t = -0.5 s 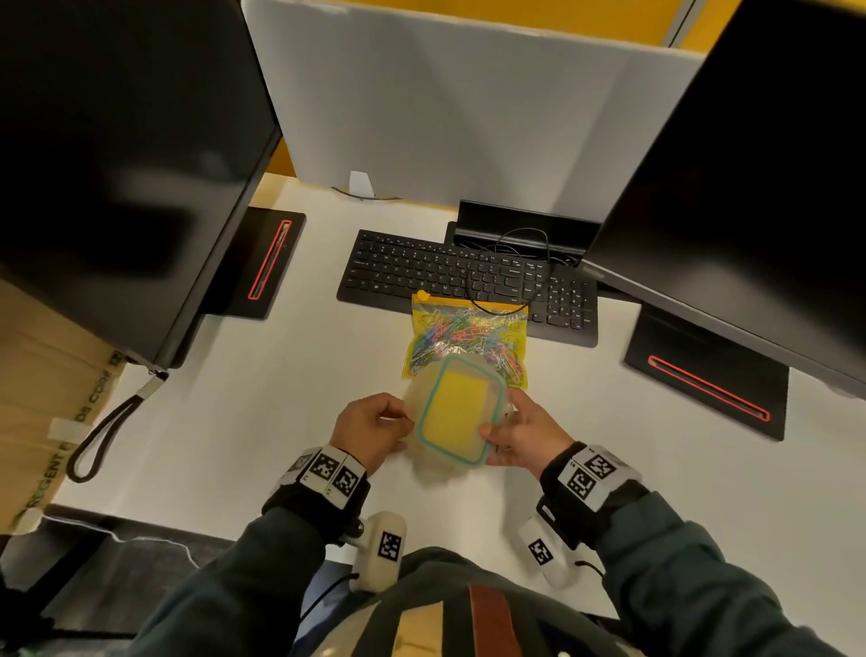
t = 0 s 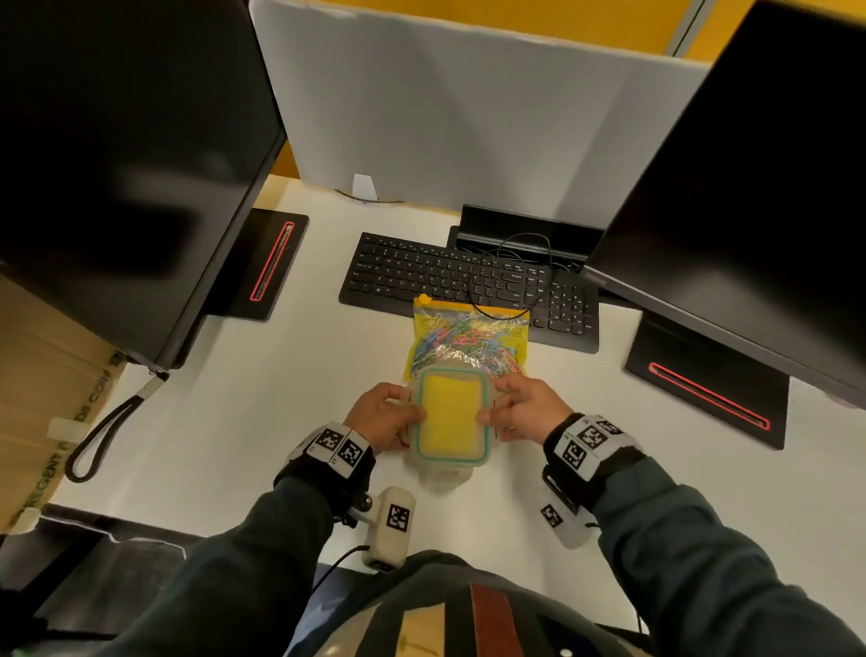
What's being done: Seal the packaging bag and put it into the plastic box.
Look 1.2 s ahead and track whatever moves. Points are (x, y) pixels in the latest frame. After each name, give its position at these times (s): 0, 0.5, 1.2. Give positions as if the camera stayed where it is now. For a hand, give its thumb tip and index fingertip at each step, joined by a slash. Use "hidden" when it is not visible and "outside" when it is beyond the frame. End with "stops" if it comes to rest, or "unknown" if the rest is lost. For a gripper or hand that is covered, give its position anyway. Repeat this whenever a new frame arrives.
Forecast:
left hand: (423, 412)/(413, 399) (424, 407)/(407, 392) (448, 471)/(447, 379)
right hand: (477, 418)/(478, 390) (476, 409)/(488, 401) (464, 387)/(457, 356)

